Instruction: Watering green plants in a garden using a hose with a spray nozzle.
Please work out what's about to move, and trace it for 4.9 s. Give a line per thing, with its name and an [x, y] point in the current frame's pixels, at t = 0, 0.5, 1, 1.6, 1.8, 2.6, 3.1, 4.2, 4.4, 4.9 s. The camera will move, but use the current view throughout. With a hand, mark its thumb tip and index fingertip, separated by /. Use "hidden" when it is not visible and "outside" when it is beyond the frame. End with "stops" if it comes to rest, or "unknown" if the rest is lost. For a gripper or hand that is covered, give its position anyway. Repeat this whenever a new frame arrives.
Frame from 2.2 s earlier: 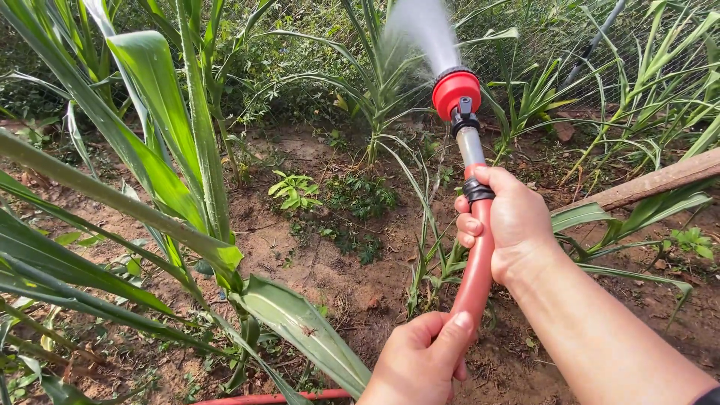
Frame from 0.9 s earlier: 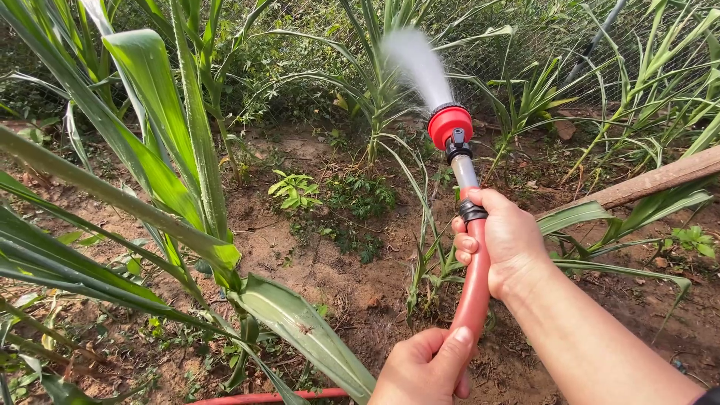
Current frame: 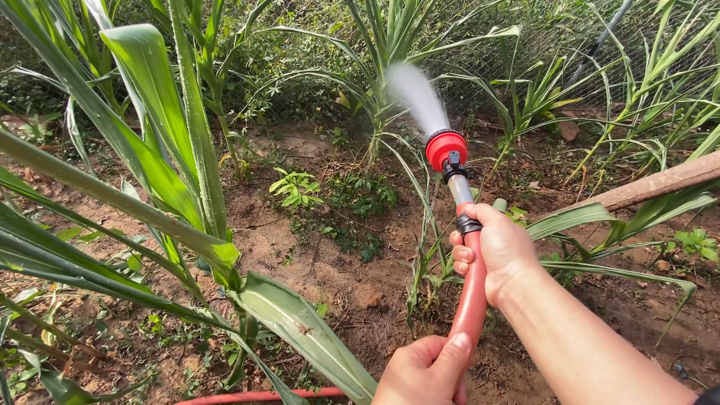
red garden hose with spray nozzle: [468, 223] [462, 234] [456, 246] [453, 261] [451, 267] [415, 257] [444, 229] [413, 189] [412, 185] [420, 185]
left hand: [465, 338]/[471, 370] [464, 342]/[470, 376] [458, 344]/[468, 381] [454, 358]/[462, 388] [451, 361]/[456, 391] [406, 349]/[414, 372] [428, 337]/[435, 349] [409, 279]/[410, 300] [405, 272]/[408, 290] [412, 282]/[414, 285]
right hand: [465, 210]/[461, 212] [460, 221]/[456, 225] [451, 236]/[449, 239] [449, 251]/[448, 257] [447, 257]/[444, 262] [410, 247]/[410, 258] [439, 215]/[440, 219] [409, 187]/[407, 185] [407, 186]/[406, 186] [413, 190]/[409, 187]

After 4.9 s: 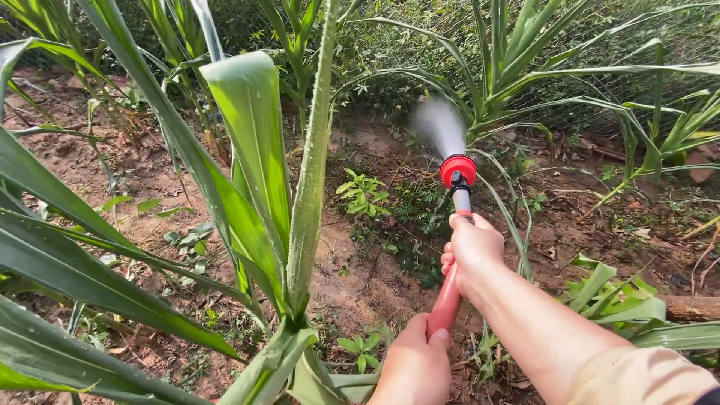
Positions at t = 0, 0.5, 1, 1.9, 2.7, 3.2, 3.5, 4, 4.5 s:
left hand: [439, 332]/[440, 333] [439, 334]/[441, 336] [438, 333]/[441, 331] [437, 341]/[435, 314] [434, 345]/[429, 314] [430, 337]/[423, 306] stops

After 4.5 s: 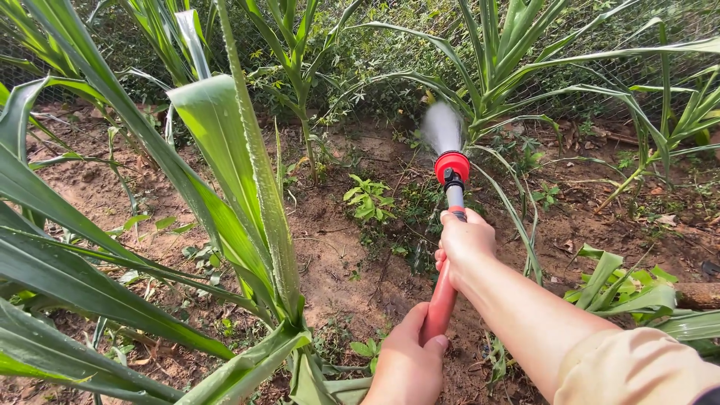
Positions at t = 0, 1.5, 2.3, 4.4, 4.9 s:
red garden hose with spray nozzle: [457, 213] [447, 217] [488, 219] [681, 308] [664, 292]
left hand: [440, 340]/[440, 312] [429, 346]/[422, 310] [460, 363]/[455, 354] unknown
right hand: [446, 215]/[443, 213] [435, 218]/[433, 220] [472, 218]/[472, 217] [667, 297]/[648, 317] [646, 288]/[636, 307]

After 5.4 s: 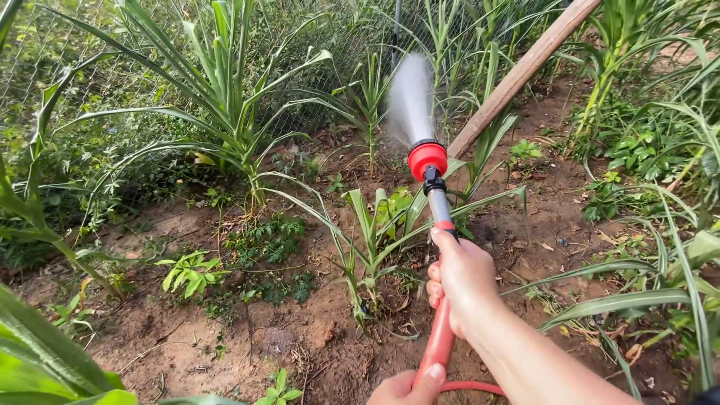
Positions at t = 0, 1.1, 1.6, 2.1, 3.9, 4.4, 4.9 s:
red garden hose with spray nozzle: [444, 228] [415, 238] [399, 233] [394, 231] [316, 303] [326, 313] [270, 329]
left hand: [441, 363]/[442, 400] [413, 373]/outside [398, 368]/outside [394, 367]/outside unknown
right hand: [433, 232]/[436, 251] [401, 238]/[407, 260] [383, 232]/[392, 255] [377, 231]/[383, 253] [312, 305]/[319, 322] [319, 311]/[328, 329] [259, 337]/[272, 347]

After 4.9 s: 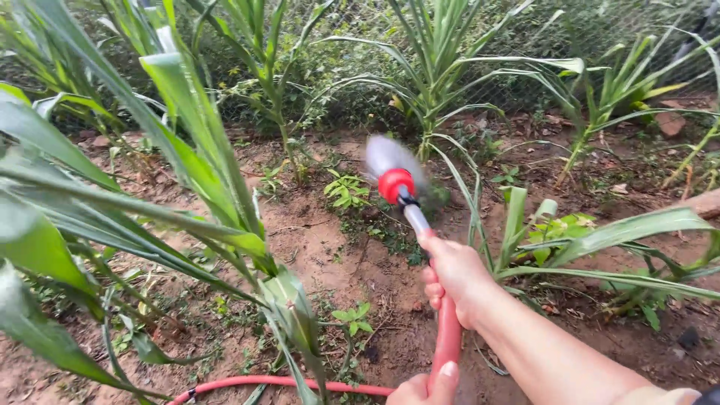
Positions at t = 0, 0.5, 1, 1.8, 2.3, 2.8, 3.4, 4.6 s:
red garden hose with spray nozzle: [428, 237] [402, 155] [407, 171] [414, 200] [422, 231] [424, 233] [416, 218] [406, 156]
left hand: [452, 361]/[448, 400] [423, 317]/[427, 345] [433, 303]/[434, 338] [441, 281]/[441, 314] [448, 306]/[444, 343] [450, 309]/[445, 345] [440, 300]/[436, 330] [425, 251]/[428, 285]
right hand: [422, 235]/[426, 250] [395, 134]/[390, 153] [398, 158]/[398, 173] [405, 193]/[409, 207] [416, 226]/[420, 240] [418, 227]/[421, 242] [410, 212]/[415, 224] [399, 145]/[401, 161]

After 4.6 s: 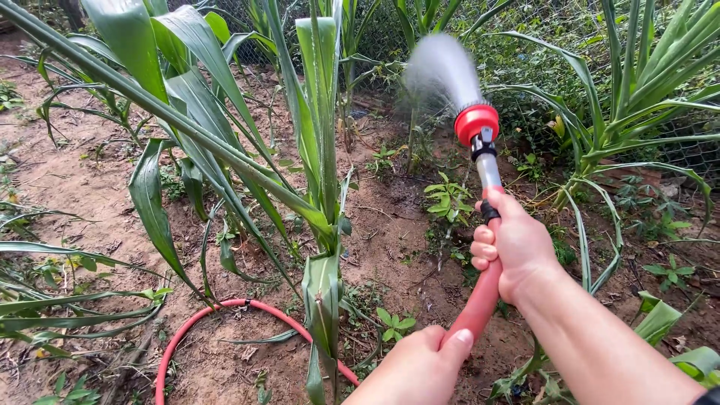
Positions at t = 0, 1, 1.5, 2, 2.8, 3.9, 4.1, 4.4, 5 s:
red garden hose with spray nozzle: [493, 207] [513, 175] [512, 192] [506, 210] [492, 230] [475, 258] [477, 252] [488, 223] [515, 175]
left hand: [467, 329]/[456, 365] [478, 317]/[464, 353] [481, 329]/[468, 364] [478, 338]/[467, 374] [471, 348]/[457, 386] [468, 362]/[449, 393] [469, 359]/[452, 392] [473, 342]/[463, 375] [488, 322]/[472, 356]
right hand: [489, 189]/[484, 208] [511, 156]/[498, 170] [509, 174]/[499, 188] [503, 192]/[496, 208] [489, 214]/[486, 229] [470, 247]/[466, 264] [471, 240]/[467, 256] [481, 209]/[478, 225] [512, 154]/[498, 172]

